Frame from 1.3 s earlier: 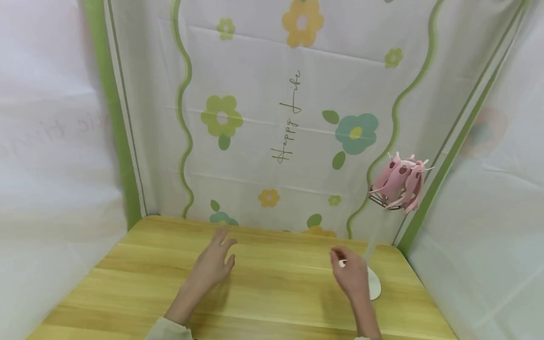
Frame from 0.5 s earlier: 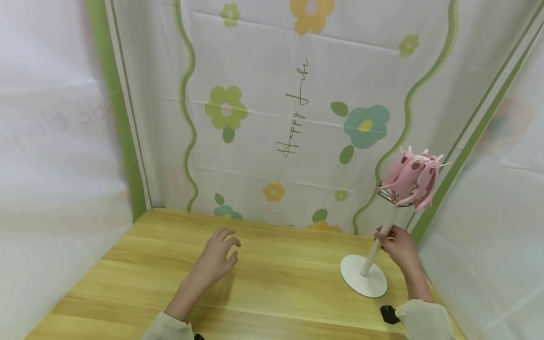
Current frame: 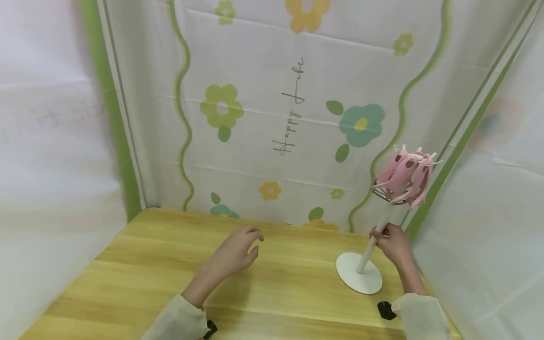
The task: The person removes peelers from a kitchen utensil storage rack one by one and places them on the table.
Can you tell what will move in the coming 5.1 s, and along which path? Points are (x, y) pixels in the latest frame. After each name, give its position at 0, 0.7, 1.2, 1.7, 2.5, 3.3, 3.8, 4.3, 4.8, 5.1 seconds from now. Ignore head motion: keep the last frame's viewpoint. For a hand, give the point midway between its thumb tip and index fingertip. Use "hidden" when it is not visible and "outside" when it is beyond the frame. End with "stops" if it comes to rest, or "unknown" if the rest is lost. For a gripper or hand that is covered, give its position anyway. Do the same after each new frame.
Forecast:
white utensil rack with round base: (379, 230) (370, 230) stops
pink Y-shaped peeler: (399, 178) (399, 178) (399, 178) (389, 177) (385, 173) (366, 186) (343, 210) (333, 229) (322, 242) (318, 249)
left hand: (260, 249) (308, 231) (369, 179) (387, 177) (386, 173) (368, 186) (345, 210) (335, 228) (324, 238) (320, 246)
right hand: (375, 234) (365, 234) (362, 235) stops

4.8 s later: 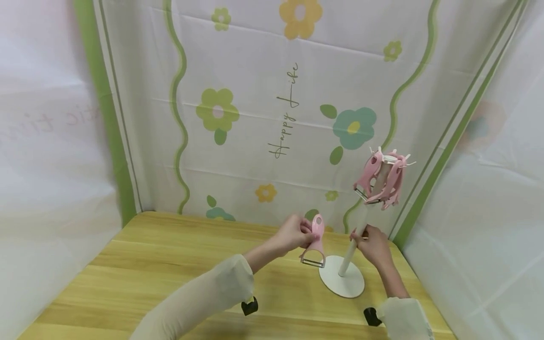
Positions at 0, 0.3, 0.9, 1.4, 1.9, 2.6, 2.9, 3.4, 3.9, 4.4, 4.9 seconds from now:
pink Y-shaped peeler: (315, 242) (312, 249) (307, 262) (302, 274) (300, 283) (299, 288) stops
left hand: (318, 239) (314, 247) (309, 260) (305, 272) (301, 282) (299, 289) (298, 289) (294, 289) (299, 266) (337, 219) (361, 182)

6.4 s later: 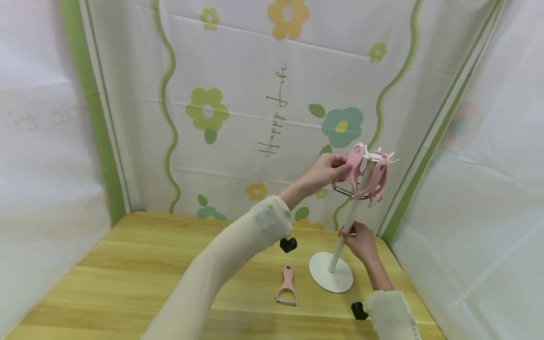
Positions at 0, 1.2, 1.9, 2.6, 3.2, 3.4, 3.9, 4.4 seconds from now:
pink Y-shaped peeler: (352, 171) (322, 199) (303, 219) (282, 250) (269, 276) (267, 278) (262, 281) (263, 281)
left hand: (354, 168) (324, 200) (305, 219) (286, 250) (273, 274) (270, 276) (264, 279) (265, 280)
right hand: (343, 233) (343, 234) (341, 230) (348, 215) stops

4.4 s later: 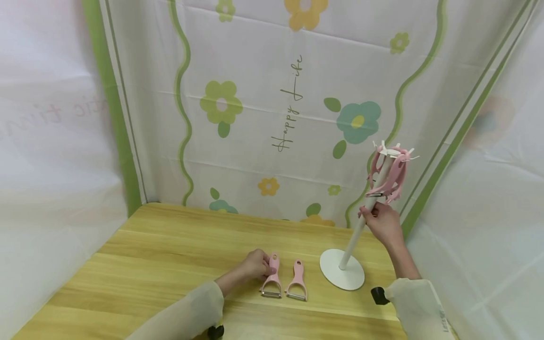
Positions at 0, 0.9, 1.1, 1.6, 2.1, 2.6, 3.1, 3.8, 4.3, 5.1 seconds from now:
left hand: (275, 275) (272, 271) (270, 264) (267, 257) (271, 256) (272, 256) (273, 257) (321, 234) (366, 175) (382, 174)

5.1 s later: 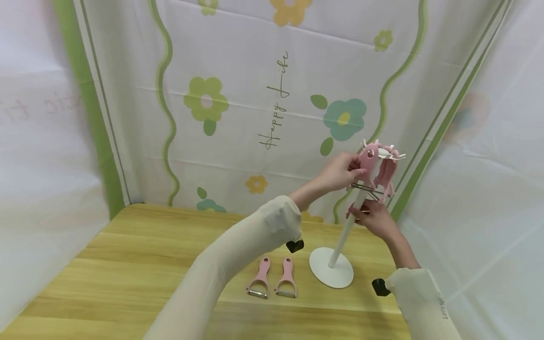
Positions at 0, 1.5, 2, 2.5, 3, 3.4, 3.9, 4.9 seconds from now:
pink Y-shaped peeler: (366, 169) (352, 177) (332, 183) (314, 194) (298, 205) (285, 214) (273, 225) (248, 250)
left hand: (368, 171) (355, 181) (335, 188) (316, 198) (299, 207) (287, 215) (275, 227) (248, 249)

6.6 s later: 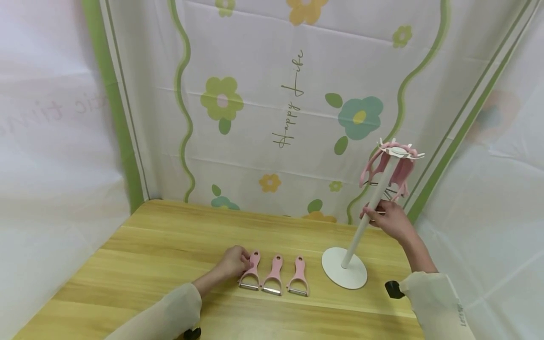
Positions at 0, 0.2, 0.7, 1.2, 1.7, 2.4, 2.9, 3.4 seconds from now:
left hand: (250, 266) (251, 265) (248, 262) (246, 261) (242, 252) (245, 246) stops

